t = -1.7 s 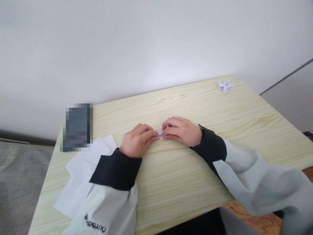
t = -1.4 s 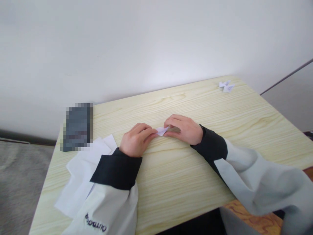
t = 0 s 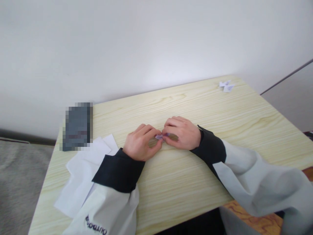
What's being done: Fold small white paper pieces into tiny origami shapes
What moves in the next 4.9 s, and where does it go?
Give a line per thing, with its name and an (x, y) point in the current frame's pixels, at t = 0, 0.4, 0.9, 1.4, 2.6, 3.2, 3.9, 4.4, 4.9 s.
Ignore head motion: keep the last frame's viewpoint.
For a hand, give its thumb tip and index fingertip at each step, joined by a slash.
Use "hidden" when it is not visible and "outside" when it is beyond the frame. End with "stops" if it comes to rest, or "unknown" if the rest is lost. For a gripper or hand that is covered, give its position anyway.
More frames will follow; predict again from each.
small white origami piece: (161, 136) (162, 136) (161, 136) (160, 135) (158, 130) (160, 129) (211, 100) (240, 97) (236, 97)
left hand: (161, 139)/(161, 136) (159, 138)/(160, 136) (157, 139)/(155, 135) (155, 137)/(155, 135) (154, 130)/(154, 126) (155, 130)/(156, 121) (159, 129)/(160, 122) (164, 129)/(164, 122) (164, 130)/(165, 123)
right hand: (164, 138)/(164, 136) (162, 138)/(163, 136) (169, 139)/(169, 130) (168, 133)/(168, 133) (165, 123)/(164, 125) (165, 121)/(166, 123) (215, 96)/(213, 97) (245, 94)/(242, 94) (242, 96)/(241, 95)

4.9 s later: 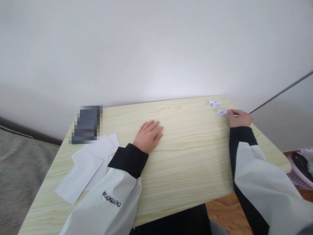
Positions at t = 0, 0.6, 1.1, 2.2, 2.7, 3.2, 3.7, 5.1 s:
white paper sheet: (79, 178) (79, 178) (79, 178) (82, 178) (86, 175) (91, 165) (113, 145) (148, 126)
left hand: (162, 134)/(163, 129) (162, 134)/(163, 129) (144, 139)/(148, 131) (102, 165)/(102, 159) (101, 168)/(105, 152) (103, 157)/(102, 154) (124, 137)/(122, 134) (148, 127)/(141, 119)
right hand: (229, 112)/(229, 112) (214, 112)/(215, 110) (179, 120)/(177, 120) (156, 128)/(154, 128) stops

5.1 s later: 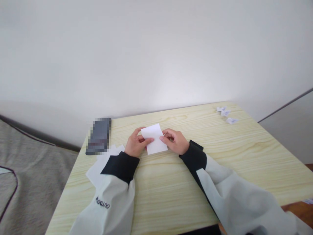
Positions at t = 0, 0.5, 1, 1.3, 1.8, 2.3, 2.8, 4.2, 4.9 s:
left hand: (155, 139)/(148, 130) (155, 139)/(155, 140) (150, 134)/(152, 136) (147, 131)/(153, 141) (154, 139)/(155, 135) (155, 139)/(154, 136) (155, 139)/(154, 136) (156, 139)/(155, 133) (155, 137)/(155, 135)
right hand: (161, 139)/(161, 138) (162, 135)/(167, 137) (163, 135)/(163, 134) (163, 136)/(163, 136) (163, 137)/(161, 135) (163, 136)/(162, 133) (163, 137)/(162, 130) (163, 134)/(161, 134) (162, 136)/(161, 136)

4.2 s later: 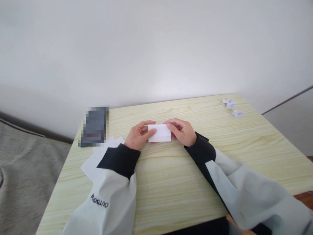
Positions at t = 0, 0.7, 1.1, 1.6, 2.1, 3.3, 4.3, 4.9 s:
white paper sheet: (159, 133) (159, 134) (159, 134) (158, 134) (159, 134) (159, 135) (161, 140) (162, 137)
left hand: (159, 130)/(156, 124) (158, 128)/(157, 127) (157, 127)/(157, 128) (156, 124)/(155, 127) (157, 128)/(156, 128) (159, 129)/(158, 129) (160, 133)/(158, 135) (161, 131)/(159, 132)
right hand: (167, 125)/(164, 126) (165, 127)/(164, 128) (165, 129)/(163, 127) (166, 127)/(164, 127) (166, 129)/(164, 128) (166, 130)/(164, 128) (167, 134)/(167, 135) (168, 133)/(165, 131)

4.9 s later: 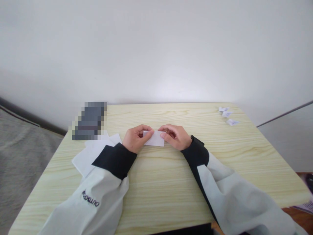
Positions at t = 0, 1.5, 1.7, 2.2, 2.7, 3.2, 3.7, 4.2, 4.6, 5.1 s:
white paper sheet: (155, 138) (157, 144) (162, 141) (159, 143) (155, 139) (159, 142) (164, 142) (163, 141) stops
left hand: (154, 132)/(153, 133) (156, 137)/(157, 139) (153, 135)/(154, 138) (157, 137)/(158, 139) (152, 133)/(152, 137) (153, 135)/(153, 139) (157, 138)/(159, 136) (158, 140)/(159, 137) (157, 138)/(160, 134) (156, 138)/(160, 133)
right hand: (161, 135)/(159, 132) (160, 139)/(160, 140) (165, 135)/(166, 138) (163, 139)/(163, 141) (172, 134)/(173, 137) (164, 135)/(164, 138) (166, 135)/(167, 137) (168, 135)/(163, 134) stops

